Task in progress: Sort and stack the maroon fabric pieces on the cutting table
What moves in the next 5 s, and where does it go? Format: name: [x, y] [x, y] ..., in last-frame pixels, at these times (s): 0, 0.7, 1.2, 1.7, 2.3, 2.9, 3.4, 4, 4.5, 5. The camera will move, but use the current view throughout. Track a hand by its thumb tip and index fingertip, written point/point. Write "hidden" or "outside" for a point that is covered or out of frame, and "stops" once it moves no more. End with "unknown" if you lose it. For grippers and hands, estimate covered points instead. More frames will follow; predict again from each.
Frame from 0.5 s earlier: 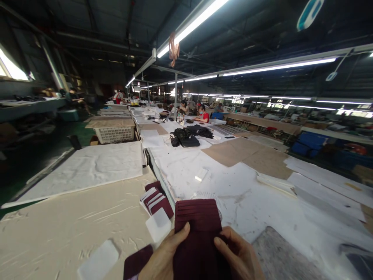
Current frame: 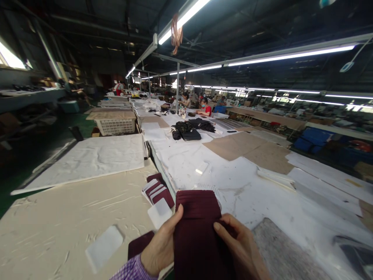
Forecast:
fanned stack of maroon fabric pieces: [200, 237] [197, 236] [194, 235] [193, 232] [190, 229] [192, 227] [192, 226] [194, 229] [191, 231] [190, 238]
left hand: [186, 211]/[199, 209] [192, 232]/[196, 213] [190, 229]/[194, 212] [190, 226]/[194, 211] [185, 223]/[191, 211] [184, 211]/[189, 204] [175, 200]/[192, 200] [175, 201]/[191, 200] [184, 226]/[187, 207] [186, 235]/[191, 215]
right hand: [214, 222]/[217, 232] [212, 221]/[213, 210] [209, 219]/[209, 209] [206, 215]/[208, 223] [206, 218]/[208, 208] [201, 217]/[197, 209] [203, 217]/[195, 212] [203, 219]/[197, 208] [200, 219]/[194, 211] [203, 219]/[205, 203]

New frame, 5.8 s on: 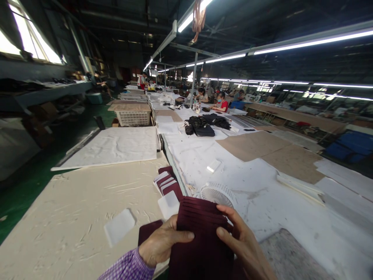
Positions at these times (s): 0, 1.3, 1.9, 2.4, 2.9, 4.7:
left hand: [195, 239]/[200, 220] [194, 234]/[199, 216] [176, 199]/[194, 202] [176, 199]/[192, 199] [193, 229]/[196, 211] [177, 196]/[191, 194]
right hand: [218, 226]/[216, 208] [212, 228]/[205, 216] [212, 231]/[205, 217] [213, 232]/[206, 219] [215, 226]/[213, 214] unknown

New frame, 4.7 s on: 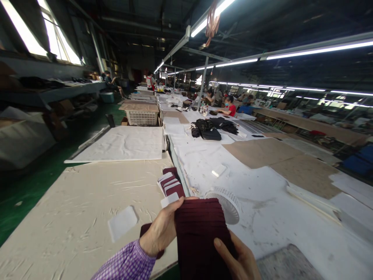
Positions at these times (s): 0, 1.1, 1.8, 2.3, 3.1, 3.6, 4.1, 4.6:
fanned stack of maroon fabric pieces: [203, 240] [207, 235] outside outside outside outside outside outside
left hand: [183, 199]/[197, 198] [200, 238]/[202, 212] [240, 260]/[238, 234] outside outside outside outside [234, 279]/outside

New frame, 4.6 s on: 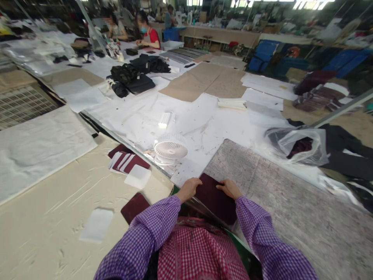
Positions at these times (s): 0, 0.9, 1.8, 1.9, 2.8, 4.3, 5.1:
left hand: [196, 185]/[202, 185] [209, 195]/[212, 181] [208, 195]/[212, 181] [209, 195]/[212, 181] [208, 189]/[211, 180] [214, 197]/[211, 179] [212, 197]/[210, 179]
right hand: [217, 186]/[219, 188] [218, 185]/[220, 183] [238, 204]/[237, 201] [238, 204]/[237, 201] [239, 205]/[237, 201] [234, 197]/[235, 195] [218, 187]/[221, 186]

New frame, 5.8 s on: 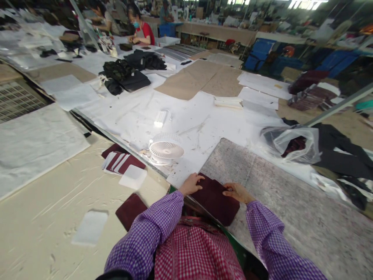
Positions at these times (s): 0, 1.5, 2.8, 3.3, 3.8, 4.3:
left hand: [202, 188]/[205, 179] [200, 182]/[202, 178] [207, 216]/[211, 210] [207, 216]/[210, 211] [207, 216]/[210, 211] [209, 220]/[213, 213]

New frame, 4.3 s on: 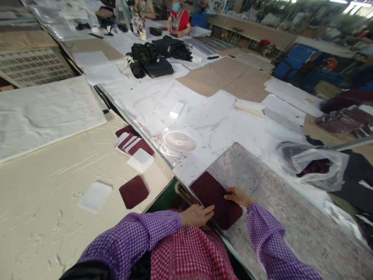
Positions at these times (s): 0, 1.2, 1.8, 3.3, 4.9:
small maroon fabric square: [133, 192] [133, 192] [133, 192] [128, 189] [124, 183]
left hand: [208, 218]/[214, 213] [202, 216]/[212, 210] [204, 218]/[213, 212] [133, 194]/[135, 189] [122, 182]/[119, 181]
right hand: [223, 196]/[229, 199] [235, 205]/[238, 205] [234, 204]/[237, 203] [195, 181]/[202, 169] unknown

